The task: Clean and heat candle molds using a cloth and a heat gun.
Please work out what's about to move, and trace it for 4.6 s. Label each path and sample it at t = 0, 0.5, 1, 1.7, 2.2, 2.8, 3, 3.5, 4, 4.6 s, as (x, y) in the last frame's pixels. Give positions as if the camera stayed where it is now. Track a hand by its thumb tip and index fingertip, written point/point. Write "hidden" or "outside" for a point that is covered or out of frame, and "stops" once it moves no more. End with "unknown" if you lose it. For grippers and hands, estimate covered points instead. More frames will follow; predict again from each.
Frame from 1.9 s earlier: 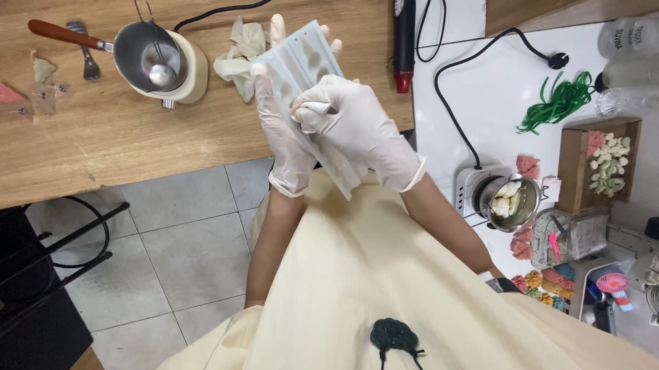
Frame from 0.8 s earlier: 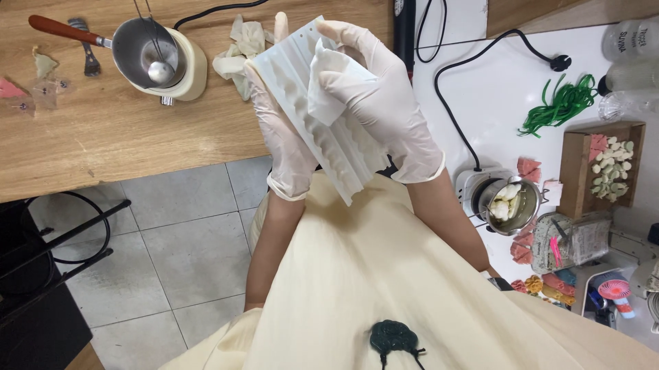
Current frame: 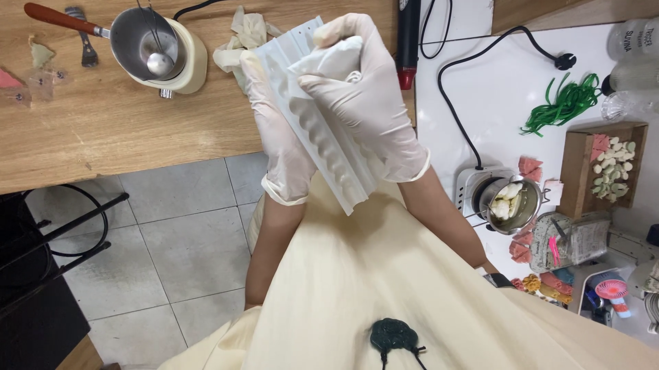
white plastic spiral candle mold: (317, 115) (314, 127) (322, 113) (311, 112) (293, 81) (300, 59) (302, 60) (306, 80) (303, 70) (304, 61)
small white wiping cloth: (332, 62) (316, 55) (368, 17) (357, 66) (323, 84) (314, 93) (315, 94) (342, 80) (306, 87) (316, 100)
left hand: (245, 69)/(291, 39) (272, 71)/(306, 50) (270, 60)/(300, 28) (250, 60)/(299, 46) (249, 67)/(280, 45) (266, 77)/(305, 52) (278, 77)/(316, 60) (258, 71)/(302, 45) (254, 78)/(312, 50) (251, 67)/(298, 21)
right hand: (301, 78)/(325, 42) (289, 59)/(298, 48) (348, 13)/(362, 6) (331, 60)/(346, 7) (301, 81)/(309, 50) (303, 87)/(300, 69) (305, 94)/(301, 75) (324, 83)/(312, 79) (296, 86)/(288, 76) (312, 103)/(304, 83)

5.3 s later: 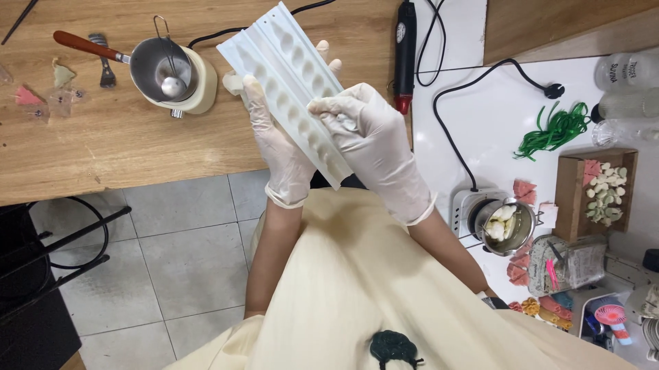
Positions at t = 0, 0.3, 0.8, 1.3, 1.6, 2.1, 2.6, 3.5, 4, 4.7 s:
white plastic spiral candle mold: (295, 96) (289, 92) (279, 95) (275, 89) (276, 92) (274, 96) (263, 91) (261, 88) (256, 89) (279, 66)
small white wiping cloth: (341, 119) (315, 127) (327, 140) (328, 146) (316, 152) (339, 134) (351, 128) (312, 147) (312, 157) (330, 126)
left hand: (244, 88)/(288, 46) (245, 92)/(278, 44) (243, 97)/(274, 44) (235, 92)/(264, 42) (237, 97)/(263, 46) (227, 92)/(252, 44) (217, 89)/(246, 42) (220, 89)/(249, 46) (227, 97)/(252, 50) (260, 73)/(276, 56)
right hand: (324, 117)/(317, 104) (312, 138)/(303, 122) (312, 146)/(301, 145) (314, 143)/(306, 129) (309, 148)/(300, 143) (356, 129)/(329, 113) (351, 145)/(347, 112) (306, 149)/(303, 138) (303, 158)/(300, 161) (337, 128)/(334, 112)

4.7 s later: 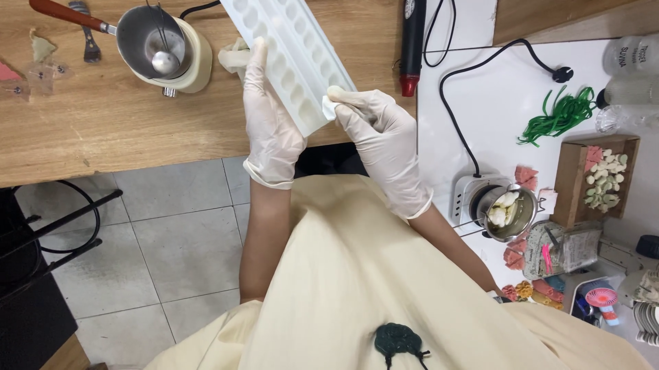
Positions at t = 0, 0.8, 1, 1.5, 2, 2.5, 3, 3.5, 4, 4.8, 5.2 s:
white plastic spiral candle mold: (278, 41) (276, 49) (286, 53) (276, 51) (274, 48) (289, 63) (282, 55) (294, 66) (298, 77) (286, 70) (295, 85)
small white wiping cloth: (332, 107) (321, 160) (311, 123) (332, 174) (332, 165) (343, 160) (306, 132) (322, 115) (323, 135) (375, 168) (402, 135)
left hand: (257, 48)/(274, 30) (249, 54)/(284, 31) (254, 53)/(289, 30) (250, 57)/(274, 35) (249, 63)/(283, 38) (246, 70)/(277, 46) (255, 74)/(289, 48) (299, 90)/(296, 65) (298, 99)/(283, 67) (257, 77)/(277, 50) (269, 93)/(290, 65)
right hand: (339, 109)/(336, 92) (325, 160)/(316, 151) (315, 122)/(312, 109) (332, 177)/(327, 165) (336, 164)/(330, 157) (345, 160)/(343, 146) (307, 129)/(306, 119) (326, 121)/(320, 107) (329, 143)/(318, 126) (389, 152)/(370, 137) (422, 125)/(395, 111)

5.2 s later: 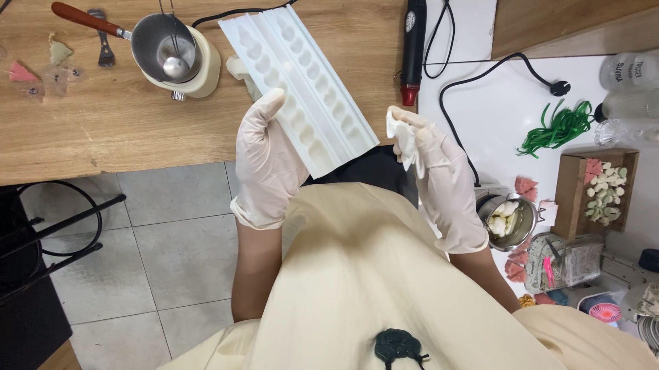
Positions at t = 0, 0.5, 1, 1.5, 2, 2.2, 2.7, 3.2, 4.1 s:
white plastic spiral candle mold: (299, 89) (293, 92) (294, 87) (296, 74) (302, 65) (317, 63) (334, 70) (336, 81) (340, 98)
small white wiping cloth: (403, 139) (369, 141) (362, 148) (359, 149) (360, 146) (366, 142) (369, 134) (360, 108) (351, 100)
left hand: (273, 97)/(294, 69) (277, 100)/(293, 77) (301, 108)/(305, 92) (316, 127)/(323, 121) (315, 124)/(320, 127) (326, 132)/(333, 142) (341, 142)/(346, 148) (342, 157)/(325, 101) (316, 96)/(337, 87)
right hand: (422, 130)/(396, 115) (371, 134)/(371, 126) (341, 152)/(367, 145) (344, 147)/(364, 148) (348, 147)/(348, 134) (351, 147)/(350, 138) (355, 134)/(357, 125) (348, 108)/(352, 103) (340, 99)/(346, 97)

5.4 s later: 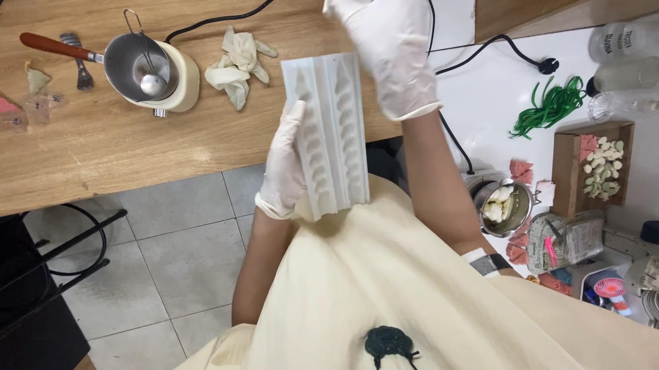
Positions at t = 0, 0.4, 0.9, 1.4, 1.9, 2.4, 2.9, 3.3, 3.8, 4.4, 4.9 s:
white plastic spiral candle mold: (328, 136) (334, 139) (276, 115) (265, 105) (267, 107) (297, 117) (296, 88) (307, 97) stops
small white wiping cloth: (335, 6) (380, 26) (378, 131) (382, 144) (368, 152) (340, 73) (339, 16) (314, 129) hidden hidden hidden
black heat gun with red nozzle: (391, 47) (391, 47) (391, 47) (391, 47) (391, 47) (391, 47) (391, 47) (391, 47) (399, 39) (387, 29) (366, 2)
left hand: (298, 107)/(313, 91) (276, 94)/(330, 85) (219, 126)/(244, 90) (288, 118)/(273, 76) (294, 127)/(291, 89) (255, 143)/(257, 137) (301, 123)/(323, 149) (313, 127)/(326, 122) (251, 157)/(265, 164) (281, 136)/(284, 149) (279, 134)/(282, 144)
right hand: outside/(343, 12) (351, 29)/(355, 48) (341, 145)/(367, 137) (391, 120)/(369, 124) (350, 161)/(347, 150) (329, 83)/(339, 88) (319, 20)/(333, 5) (323, 127)/(316, 107) outside outside outside

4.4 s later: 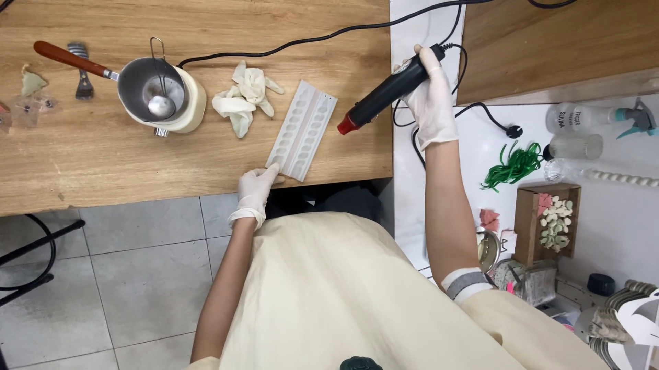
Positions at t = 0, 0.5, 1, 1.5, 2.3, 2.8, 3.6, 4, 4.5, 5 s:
black heat gun with red nozzle: (391, 89) (379, 71) (370, 70) (363, 72) (370, 70) (386, 82) (401, 93) (398, 91) stops
left hand: (277, 165)/(278, 177) (275, 163)/(276, 173) (277, 161)/(279, 170) (271, 152)/(281, 170) (266, 152)/(276, 168) (265, 155)/(279, 172) (276, 158)/(284, 168) (278, 154)/(289, 165) stops
right hand: (426, 48)/(417, 47) (391, 41)/(405, 40) (367, 39)/(386, 29) (351, 49)/(366, 37) (349, 46)/(365, 41) (352, 58)/(367, 52) (370, 67)/(387, 62) (371, 65)/(388, 59) (377, 63)/(394, 58) (380, 64)/(395, 59)

